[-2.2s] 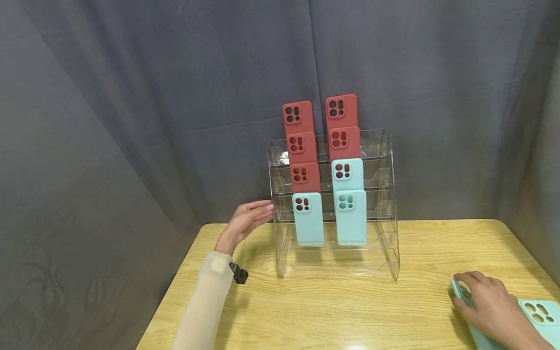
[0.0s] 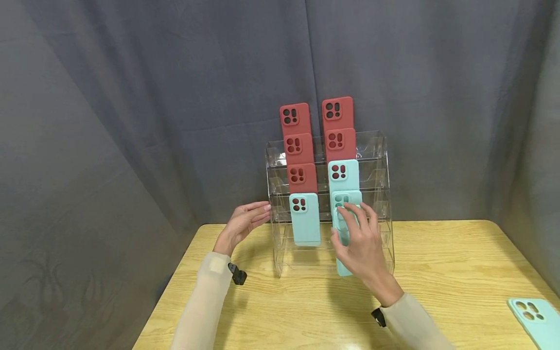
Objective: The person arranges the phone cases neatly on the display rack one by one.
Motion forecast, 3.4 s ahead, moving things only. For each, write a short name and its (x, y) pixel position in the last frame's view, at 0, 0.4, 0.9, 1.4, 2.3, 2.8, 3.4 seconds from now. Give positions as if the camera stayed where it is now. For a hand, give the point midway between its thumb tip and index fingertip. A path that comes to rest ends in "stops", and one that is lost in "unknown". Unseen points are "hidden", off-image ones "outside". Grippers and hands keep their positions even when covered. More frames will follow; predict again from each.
mint green phone case: (348, 243) (328, 235) (316, 234) (307, 244) stops
right hand: (333, 216) (314, 212) (301, 214) (294, 224) (294, 227) (314, 225) (396, 234)

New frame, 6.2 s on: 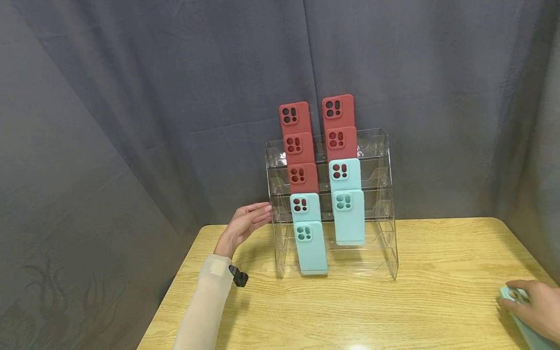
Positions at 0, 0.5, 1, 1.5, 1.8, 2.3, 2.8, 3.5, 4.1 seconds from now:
mint green phone case: hidden (498, 312) (457, 291) (421, 271) (403, 265) (380, 252) (359, 243) (354, 245) (352, 246)

